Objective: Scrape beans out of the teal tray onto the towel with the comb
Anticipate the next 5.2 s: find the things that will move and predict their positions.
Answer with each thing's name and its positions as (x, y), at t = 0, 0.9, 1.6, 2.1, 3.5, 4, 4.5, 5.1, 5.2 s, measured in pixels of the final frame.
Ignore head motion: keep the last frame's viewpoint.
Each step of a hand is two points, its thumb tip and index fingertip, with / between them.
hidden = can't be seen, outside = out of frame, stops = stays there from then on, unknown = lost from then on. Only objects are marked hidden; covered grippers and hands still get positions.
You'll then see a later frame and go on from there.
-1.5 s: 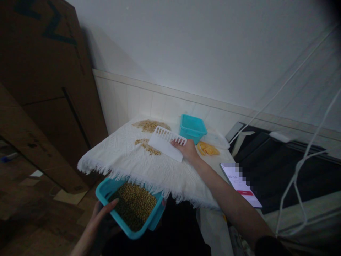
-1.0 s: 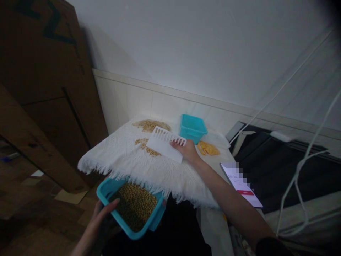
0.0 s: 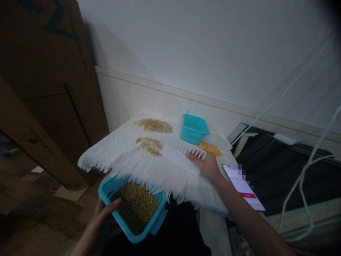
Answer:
teal tray with beans: (134, 206) (135, 206) (136, 204) (136, 204) (131, 202) (131, 202) (130, 202) (126, 199) (126, 199)
white plastic comb scraper: (183, 154) (180, 156) (175, 161) (177, 157) (169, 161) (175, 154) (170, 154) (160, 160) (158, 167)
left hand: (122, 195)/(115, 188) (124, 198)/(115, 187) (127, 200)/(114, 187) (127, 199)/(113, 188) (119, 195)/(112, 190) (122, 196)/(111, 188) (121, 196)/(111, 190) (119, 196)/(105, 189) (119, 197)/(106, 189)
right hand: (184, 153)/(187, 157) (181, 155)/(184, 158) (175, 162)/(178, 167) (178, 157)/(182, 163) (167, 163)/(172, 170) (176, 153)/(179, 161) (171, 153)/(174, 159) (160, 164)/(170, 173) (160, 169)/(169, 178)

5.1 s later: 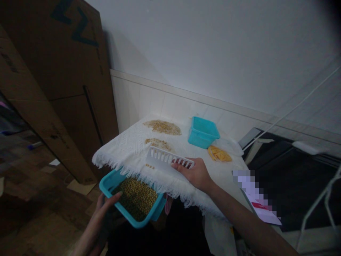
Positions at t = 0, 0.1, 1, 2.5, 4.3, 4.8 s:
white plastic comb scraper: (169, 161) (167, 168) (185, 156) (167, 176) (167, 158) (178, 151)
right hand: (170, 165)/(178, 175) (170, 170)/(178, 179) (187, 154)/(189, 158) (172, 175)/(172, 180) (166, 160)/(172, 170) (178, 151)/(182, 159)

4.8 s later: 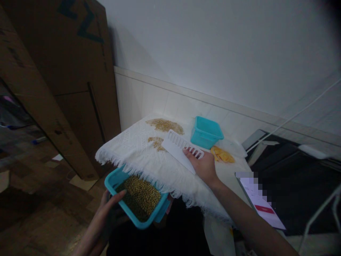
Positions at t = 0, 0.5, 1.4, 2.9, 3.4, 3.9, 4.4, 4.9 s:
white plastic comb scraper: (182, 150) (176, 151) (168, 152) (180, 145) (180, 146) (178, 149) (181, 151) (182, 152)
right hand: (182, 150)/(186, 158) (178, 150)/(182, 159) (170, 153)/(174, 161) (181, 144)/(185, 147) (181, 146)/(186, 149) (179, 148)/(183, 150) (182, 150)/(186, 151) (183, 150)/(188, 150)

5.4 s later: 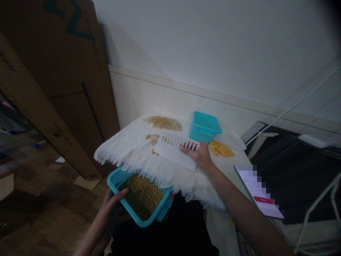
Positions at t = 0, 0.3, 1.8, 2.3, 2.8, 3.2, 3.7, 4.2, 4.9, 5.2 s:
teal tray with beans: (139, 195) (139, 194) (137, 192) (135, 192) (133, 191) (132, 190) (133, 190) (133, 191) (135, 191) (137, 192)
white plastic comb scraper: (177, 149) (177, 150) (166, 154) (169, 146) (162, 146) (161, 147) (157, 153) (173, 144) (184, 136) (182, 135)
right hand: (178, 147)/(184, 147) (177, 147)/(184, 147) (166, 158)/(166, 165) (170, 148)/(173, 157) (164, 146)/(171, 158) (161, 146)/(167, 157) (159, 153)/(162, 161) (174, 145)/(179, 153) (186, 134)/(188, 134) (182, 134)/(187, 137)

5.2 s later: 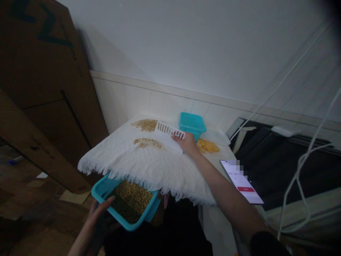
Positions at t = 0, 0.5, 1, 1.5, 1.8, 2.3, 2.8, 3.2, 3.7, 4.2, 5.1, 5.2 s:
teal tray with beans: (127, 199) (130, 200) (130, 200) (131, 201) (131, 200) (130, 200) (131, 201) (132, 203) (135, 204) (136, 203) (133, 203) (133, 203)
white plastic comb scraper: (169, 137) (168, 139) (166, 141) (166, 142) (166, 142) (165, 145) (165, 145) (180, 153) (177, 157) (174, 159) stops
right hand: (168, 136)/(174, 139) (168, 138)/(174, 142) (167, 140)/(172, 143) (166, 142)/(171, 143) (167, 141)/(171, 142) (167, 143)/(170, 142) (169, 142)/(171, 141) (181, 150)/(187, 154) (178, 157)/(182, 159) (175, 159)/(177, 161) stops

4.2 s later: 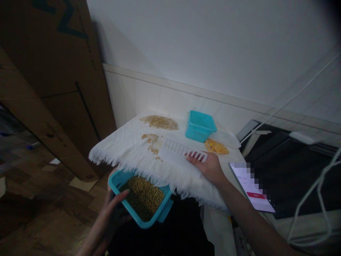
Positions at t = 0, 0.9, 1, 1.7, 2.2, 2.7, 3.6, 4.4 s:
white plastic comb scraper: (183, 156) (183, 154) (181, 156) (177, 154) (170, 158) (181, 151) (176, 153) (162, 170)
right hand: (184, 157)/(186, 159) (185, 154)/(186, 158) (184, 155)/(185, 159) (177, 154)/(179, 158) (171, 159)/(178, 168) (181, 152)/(183, 156) (176, 153)/(178, 157) (164, 170)/(174, 181)

